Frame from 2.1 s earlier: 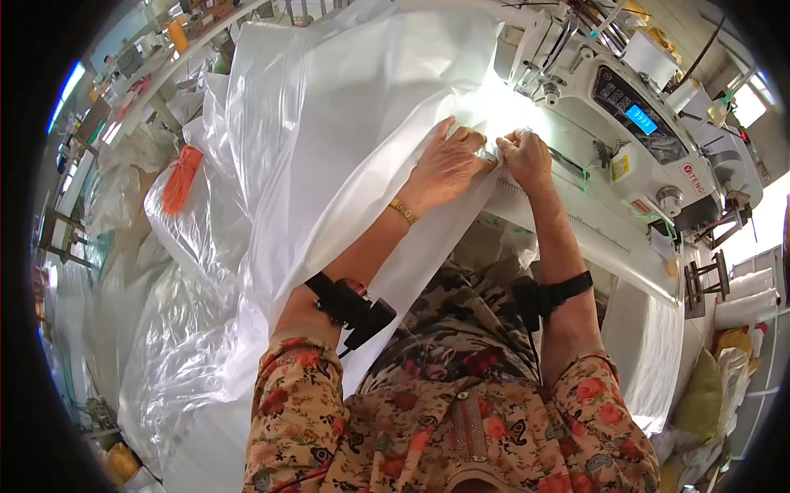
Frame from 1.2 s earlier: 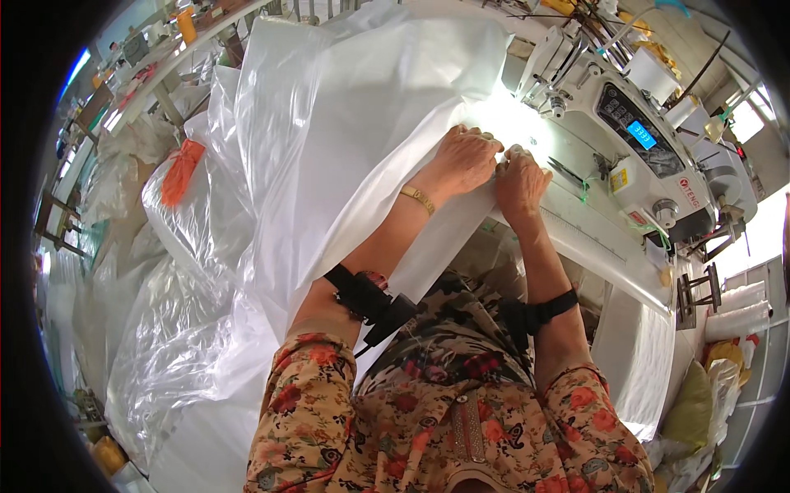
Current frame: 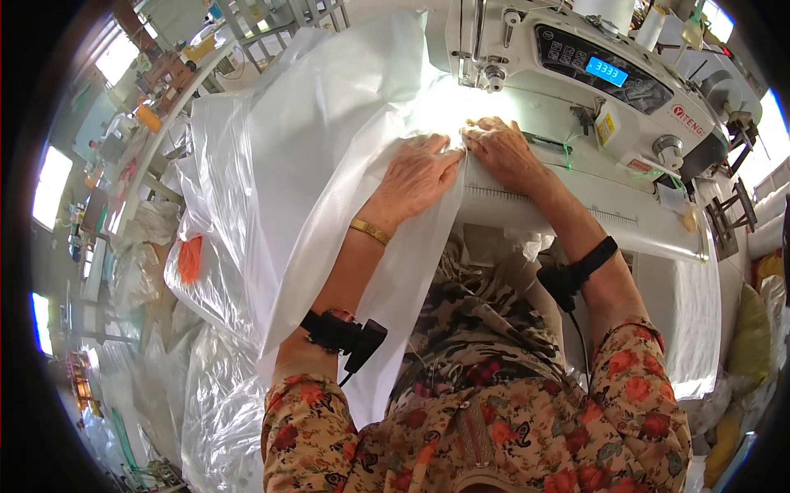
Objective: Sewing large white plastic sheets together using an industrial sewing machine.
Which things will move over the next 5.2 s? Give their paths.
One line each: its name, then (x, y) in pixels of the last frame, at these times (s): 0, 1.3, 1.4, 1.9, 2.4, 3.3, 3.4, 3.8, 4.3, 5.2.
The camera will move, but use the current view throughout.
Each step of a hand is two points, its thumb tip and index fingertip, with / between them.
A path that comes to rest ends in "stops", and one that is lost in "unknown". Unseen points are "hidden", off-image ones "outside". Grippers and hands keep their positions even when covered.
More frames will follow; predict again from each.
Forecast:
large white plastic sheet: (346, 173) (343, 149) (342, 150) (336, 157) (369, 233) (320, 244) (319, 248) (306, 228) (300, 234) (347, 282)
left hand: (454, 167)/(459, 152) (447, 138)/(453, 129) (446, 138)/(452, 129) (446, 136)/(452, 128) (352, 146)/(382, 113) (243, 294)/(243, 292) (245, 303)/(240, 299) (456, 399)/(479, 369) (278, 293)/(257, 252) (272, 259)/(271, 245)
right hand: (471, 140)/(466, 131) (476, 144)/(467, 129) (476, 144)/(468, 129) (477, 146)/(469, 129) (483, 148)/(477, 129) (500, 125)/(497, 124) (499, 126)/(495, 124) (387, 211)/(374, 187) (406, 324)/(374, 309) (474, 372)/(461, 358)

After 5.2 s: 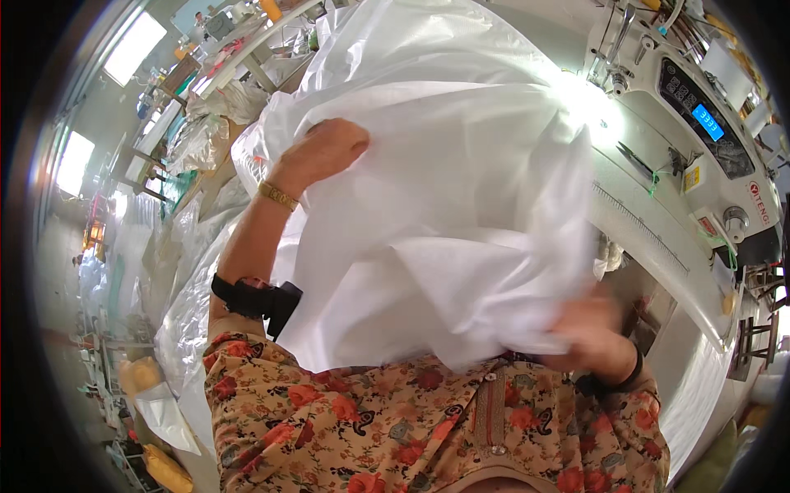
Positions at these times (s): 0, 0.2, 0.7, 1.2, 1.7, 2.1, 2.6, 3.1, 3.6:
large white plastic sheet: (432, 191) (418, 146) (436, 219) (461, 171) (464, 168) (477, 168) (478, 166) (397, 147) (439, 145)
left hand: (364, 151)/(367, 141) (451, 205)/(465, 195) (249, 220)/(234, 211) (411, 228)/(414, 212) (417, 228)/(415, 211) (460, 215)/(459, 197) (419, 229)/(418, 211) (363, 235)/(363, 215) (411, 208)/(431, 184)
right hand: (512, 319)/(508, 299) (488, 326)/(488, 316) (564, 353)/(561, 352) (622, 367)/(622, 354) (623, 347)/(621, 349) (647, 352)/(638, 357) (605, 345)/(606, 333) (485, 300)/(473, 296) (569, 152)/(559, 144)

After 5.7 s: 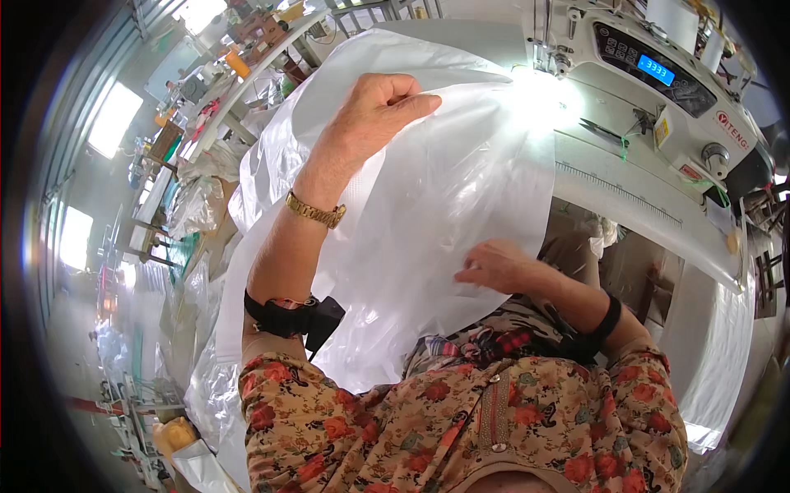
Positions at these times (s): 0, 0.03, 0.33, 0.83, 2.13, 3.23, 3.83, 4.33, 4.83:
large white plastic sheet: (413, 197) (413, 199) (391, 204) (350, 201) (407, 199) (406, 197) (412, 205) (414, 195) (415, 181)
left hand: (435, 101)/(409, 120) (434, 100)/(410, 120) (449, 121)/(422, 135) (466, 207)/(455, 222) (468, 235)/(468, 231) (460, 239)/(458, 226) (475, 236)/(461, 250) (461, 235)/(450, 249) (455, 234)/(444, 240)
right hand: (452, 265)/(457, 267) (458, 270)/(465, 269) (493, 139)/(499, 108) (481, 326)/(491, 315) (462, 255)/(452, 256) (485, 284)/(479, 288) (459, 299)/(470, 293) (482, 270)/(484, 236) (432, 289)/(434, 280)

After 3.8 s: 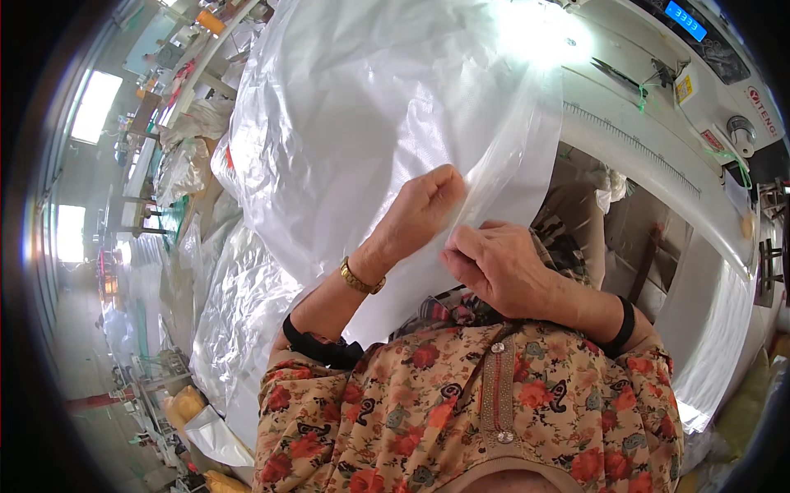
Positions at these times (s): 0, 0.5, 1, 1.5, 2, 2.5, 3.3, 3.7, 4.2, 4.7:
large white plastic sheet: (389, 148) (392, 136) (395, 120) (401, 103) (404, 104) (412, 103) (421, 113) (394, 118) (386, 116) (376, 119)
left hand: (466, 183)/(450, 199) (449, 182)/(437, 198) (441, 181)/(429, 188) (448, 162)/(428, 175) (453, 172)/(428, 184) (469, 201)/(445, 205) (388, 156)/(396, 152) (487, 218)/(477, 220) (463, 218)/(452, 225) (490, 234)/(482, 234)
right hand: (447, 258)/(459, 251) (472, 227)/(474, 186) (420, 240)/(422, 230) (497, 125)/(528, 96) (421, 178)/(420, 159) (399, 216)/(387, 203) (532, 229)/(525, 231) (483, 264)/(491, 259) (525, 169)/(517, 176) (498, 159)/(493, 164)

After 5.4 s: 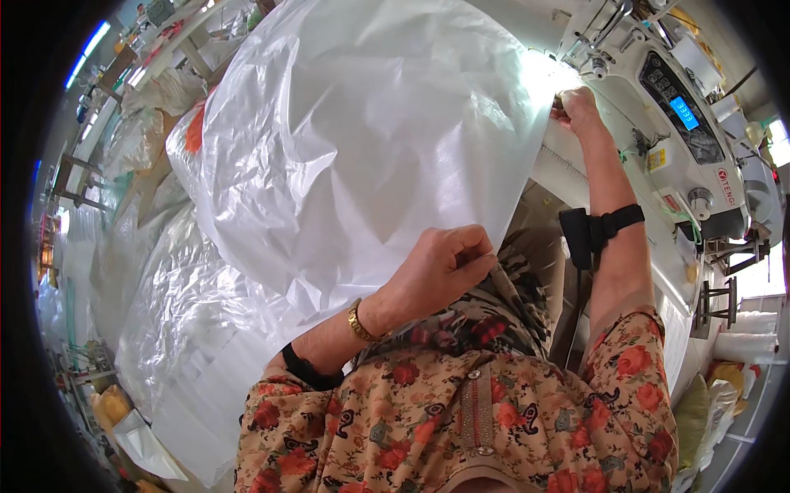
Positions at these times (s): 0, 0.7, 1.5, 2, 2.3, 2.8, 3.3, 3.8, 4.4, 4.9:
large white plastic sheet: (377, 154) (370, 169) (370, 177) (373, 171) (372, 160) (365, 138) (364, 136) stops
left hand: (493, 260)/(479, 264) (497, 259)/(486, 262) (493, 261)/(484, 262) (502, 266)/(493, 265) (506, 269)/(495, 269) (500, 271)/(497, 267) (494, 270)/(490, 268) (488, 268)/(486, 268) (492, 262)/(489, 260) (487, 273)/(480, 273)
right hand: (554, 90)/(548, 96) (555, 91)/(560, 97) (552, 95)/(557, 98) (551, 102)/(553, 103) (555, 101)/(549, 105) (550, 113)/(548, 114) (546, 114)/(541, 113) (544, 121)/(539, 122) (538, 114)/(536, 113) (539, 119)/(533, 116)

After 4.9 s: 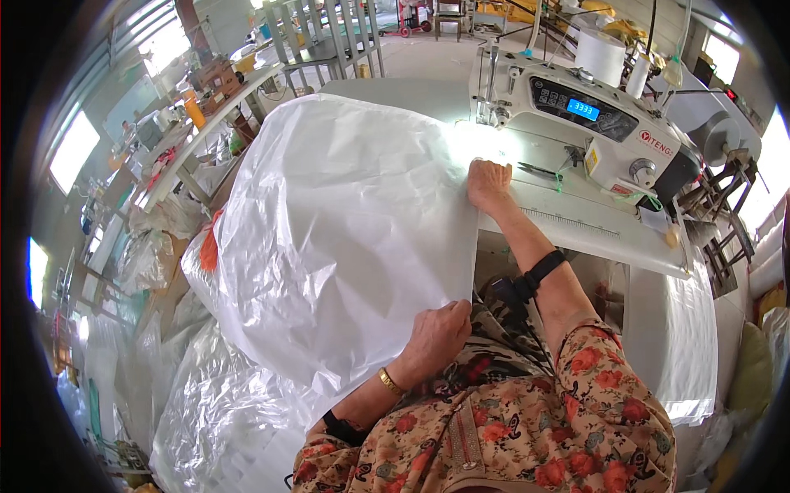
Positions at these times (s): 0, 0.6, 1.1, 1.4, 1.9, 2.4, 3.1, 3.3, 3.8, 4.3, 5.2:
large white plastic sheet: (348, 234) (351, 234) (342, 208) (345, 196) (351, 196) (344, 198) (350, 196) (348, 195) (362, 217) (365, 250) (364, 272)
left hand: (466, 317)/(460, 318) (464, 315)/(459, 315) (448, 137)/(449, 135) (451, 142)/(448, 140) (453, 141)/(449, 138) (451, 144)/(449, 137) (451, 141)/(447, 132) (451, 139)/(446, 131) (463, 157)/(460, 151) (484, 310)/(463, 298) (444, 357)/(434, 349)
right hand: (480, 179)/(476, 178) (478, 189)/(474, 186) (469, 183)/(466, 183) (463, 189)/(461, 185) (466, 184)/(462, 185) (476, 180)/(472, 182) (477, 175)/(472, 177) (475, 181)/(471, 181) (478, 178)/(474, 178) (478, 170)/(481, 170) (468, 354)/(459, 330)

